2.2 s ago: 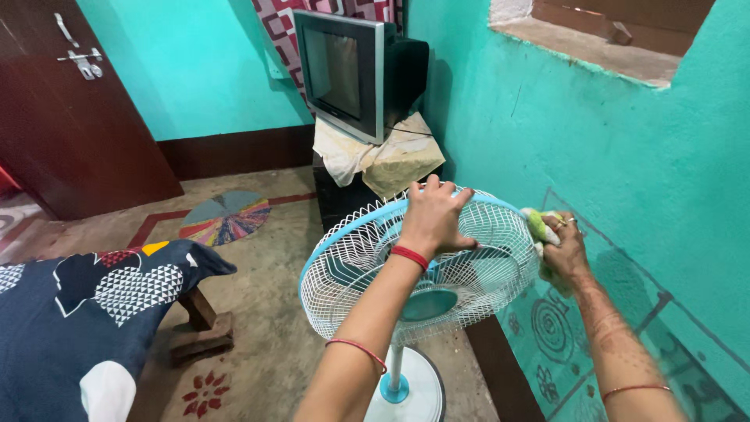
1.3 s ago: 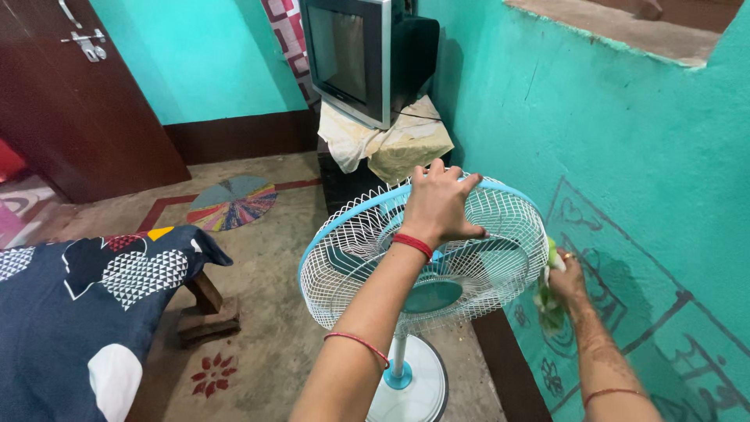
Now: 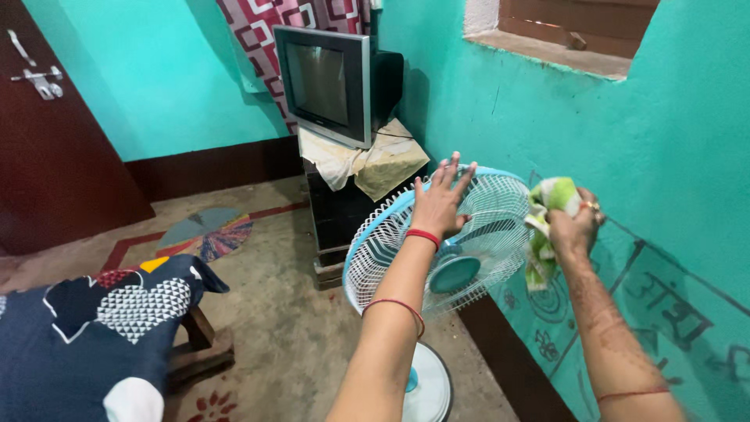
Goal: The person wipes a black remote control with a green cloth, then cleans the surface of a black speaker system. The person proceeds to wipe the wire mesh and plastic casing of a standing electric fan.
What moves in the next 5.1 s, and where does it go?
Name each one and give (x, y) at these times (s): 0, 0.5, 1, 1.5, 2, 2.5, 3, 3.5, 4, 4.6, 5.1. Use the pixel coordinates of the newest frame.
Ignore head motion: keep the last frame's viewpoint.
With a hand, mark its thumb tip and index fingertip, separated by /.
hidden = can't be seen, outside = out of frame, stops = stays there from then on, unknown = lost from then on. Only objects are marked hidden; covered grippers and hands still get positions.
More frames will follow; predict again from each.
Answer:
green and white cloth: (545, 223) (492, 223) (476, 197) (473, 207) (487, 218) (498, 212) (459, 215) (437, 246) (411, 285) (401, 294) (408, 309)
white and blue standing fan: (438, 244) (452, 250) (444, 256) (468, 259) (476, 261) (464, 260) (466, 259) (476, 261) (483, 261) (489, 254) (496, 253)
left hand: (468, 219)/(473, 164) (452, 233)/(431, 182) (451, 227)/(438, 185) (434, 220)/(444, 205) (438, 231)/(439, 208) (420, 242)/(429, 219) (428, 234)/(438, 224) (443, 232)/(446, 233) (450, 233)/(444, 239) (444, 233)/(446, 229) (432, 258)/(432, 242)
right hand: (553, 214)/(577, 190) (497, 221)/(505, 187) (487, 207)/(488, 165) (456, 221)/(464, 205) (484, 228)/(499, 180) (488, 209)/(496, 189) (454, 231)/(456, 208) (427, 268)/(428, 240) (400, 297)/(398, 268) (393, 303)/(388, 279) (394, 313)/(389, 287)

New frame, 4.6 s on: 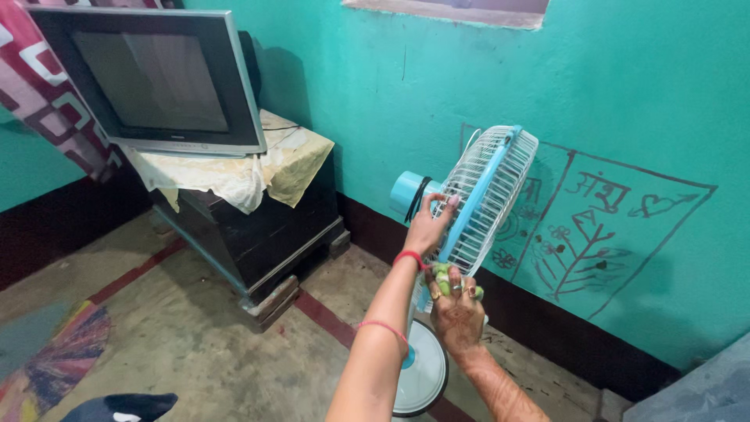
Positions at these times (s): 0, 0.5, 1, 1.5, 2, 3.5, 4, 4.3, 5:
green and white cloth: (449, 281) (455, 293) (454, 314) (477, 341) (518, 264) (550, 265) (508, 275) (523, 268) (545, 228)
white and blue standing fan: (475, 209) (477, 206) (473, 216) (474, 225) (476, 223) (472, 211) stops
left hand: (455, 202)/(439, 200) (452, 232)/(422, 218) (446, 241)/(429, 229) (441, 242)/(418, 230) (449, 222)/(411, 202) (566, 268)/(528, 223) (480, 229)/(478, 232) (467, 209)/(468, 215) (541, 222)/(504, 191)
right hand: (443, 294)/(428, 272) (440, 303)/(424, 281) (437, 322)/(421, 306) (441, 350)/(434, 344) (513, 279)/(513, 259) (546, 199)/(543, 206) (518, 243)/(502, 229) (526, 238)/(514, 247) (541, 185)/(518, 191)

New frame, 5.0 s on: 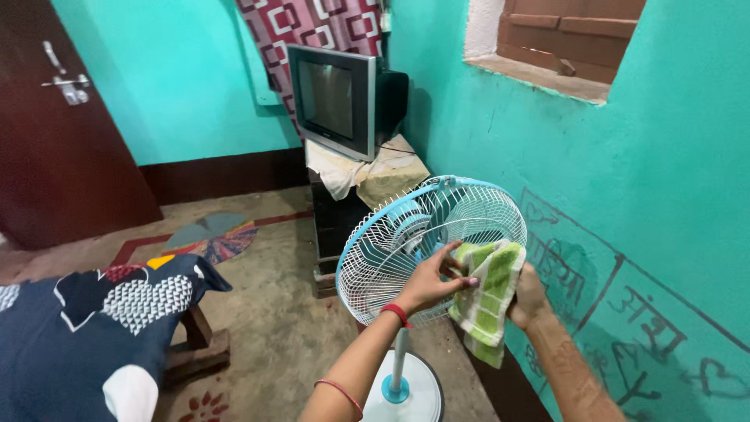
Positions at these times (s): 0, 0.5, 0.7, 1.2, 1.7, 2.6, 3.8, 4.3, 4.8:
green and white cloth: (486, 293) (484, 288) (496, 255) (484, 249) (472, 254) (454, 264) (456, 252) (452, 252) (450, 255)
left hand: (472, 280)/(459, 243) (486, 260)/(482, 245) (484, 212)/(485, 196) (449, 194)/(435, 187) (450, 188)/(440, 186) (444, 190)/(438, 188) (450, 191)/(442, 190) (452, 194)/(443, 192) (453, 197)/(442, 190)
right hand: (505, 255)/(482, 251) (495, 249)/(489, 243) (515, 208)/(524, 197) (489, 198)/(481, 189) (476, 213)/(471, 191) (472, 244)/(470, 219) (475, 201)/(481, 197) (475, 219)/(483, 205) (474, 222)/(482, 211)

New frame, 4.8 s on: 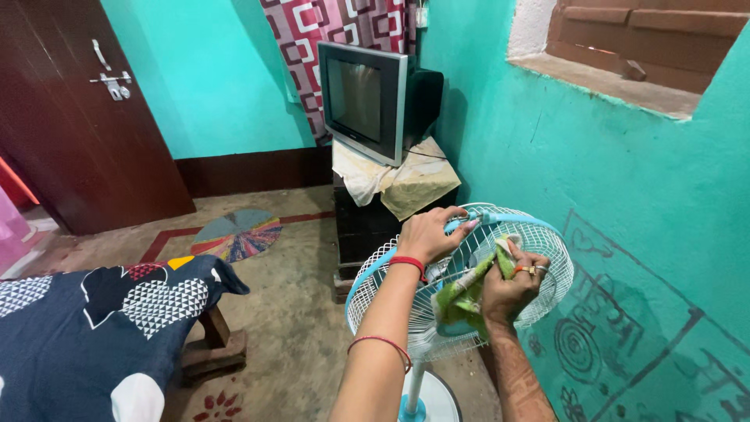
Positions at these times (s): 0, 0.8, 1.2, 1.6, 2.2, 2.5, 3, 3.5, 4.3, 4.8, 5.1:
green and white cloth: (468, 291) (498, 322) (482, 285) (478, 293) (473, 321) (477, 291) (466, 288) (466, 313) (476, 298) (464, 294) (460, 292)
left hand: (475, 225)/(463, 214) (469, 228)/(450, 206) (475, 226)/(455, 213) (474, 228)/(454, 216) (471, 229)/(451, 212) (473, 229)/(451, 214) (472, 225)/(452, 213) (472, 227)/(451, 215) (474, 233)/(450, 217) stops
right hand: (498, 255)/(508, 243) (522, 267)/(529, 261) (501, 239)/(502, 224) (503, 262)/(510, 238) (503, 282)/(507, 268) (489, 242)/(495, 223) (492, 253)/(495, 233) (493, 283)/(495, 263) (488, 236)/(491, 226) (487, 254)/(492, 235) (482, 260)/(489, 240)

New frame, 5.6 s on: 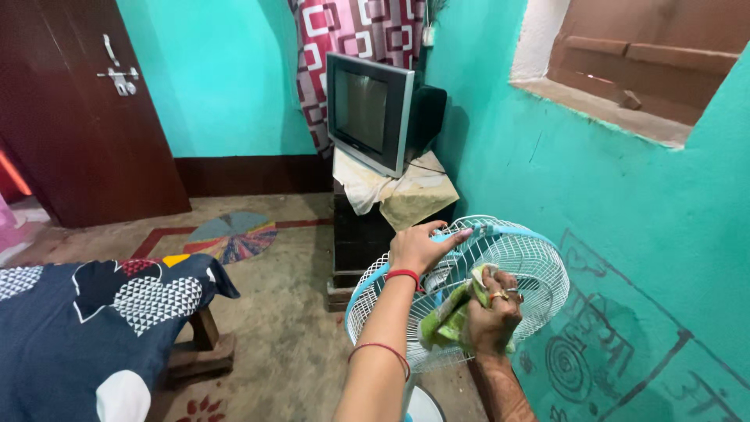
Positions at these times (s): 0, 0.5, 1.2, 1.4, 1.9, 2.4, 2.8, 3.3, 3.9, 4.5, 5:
green and white cloth: (454, 312) (464, 331) (447, 299) (446, 297) (444, 302) (450, 326) (448, 307) (440, 306) (439, 312) (450, 331) (440, 311)
left hand: (470, 235)/(443, 225) (454, 243)/(429, 225) (446, 245)/(430, 230) (446, 242)/(430, 228) (446, 243)/(430, 227) (446, 245)/(430, 228) stops
right hand: (477, 291)/(484, 270) (488, 287)/(494, 283) (472, 264)/(477, 245) (470, 267)/(477, 248) (472, 266)/(482, 258) (476, 296)/(481, 280) (461, 251)/(466, 236) (465, 270)/(469, 253) (467, 275)/(473, 260) (476, 300)/(482, 275) (457, 265)/(461, 248)

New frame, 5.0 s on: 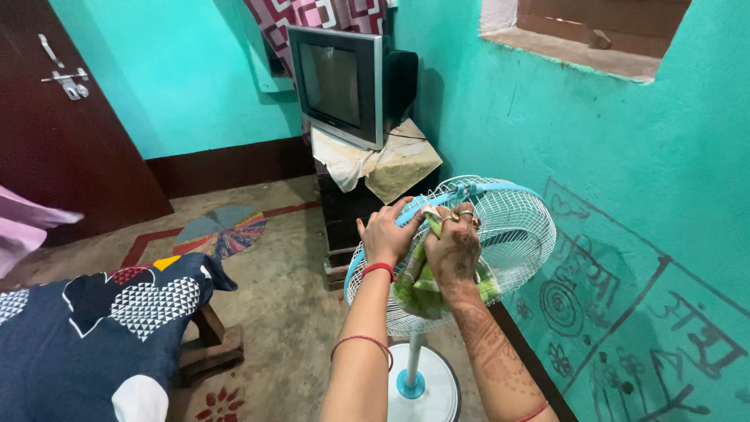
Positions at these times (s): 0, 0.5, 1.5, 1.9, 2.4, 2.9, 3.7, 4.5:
green and white cloth: (422, 272) (417, 266) (423, 283) (418, 271) (414, 277) (414, 286) (414, 280) (421, 287)
white and blue standing fan: (450, 256) (448, 253) (450, 254) (449, 258) (443, 254) (444, 250) (444, 261) (433, 265)
left hand: (425, 212)/(411, 199) (424, 208)/(408, 199) (426, 211)/(411, 197) (420, 215)/(411, 195) (421, 210)/(409, 196) (417, 206)/(407, 192) (417, 221)/(415, 199) (426, 228)/(423, 207)
right hand: (435, 226)/(437, 209) (434, 237)/(439, 215) (449, 255)/(450, 238) (429, 228)/(432, 210) (436, 251)/(435, 228) (436, 260)/(441, 247) (425, 239)/(424, 215) (444, 260)/(447, 242)

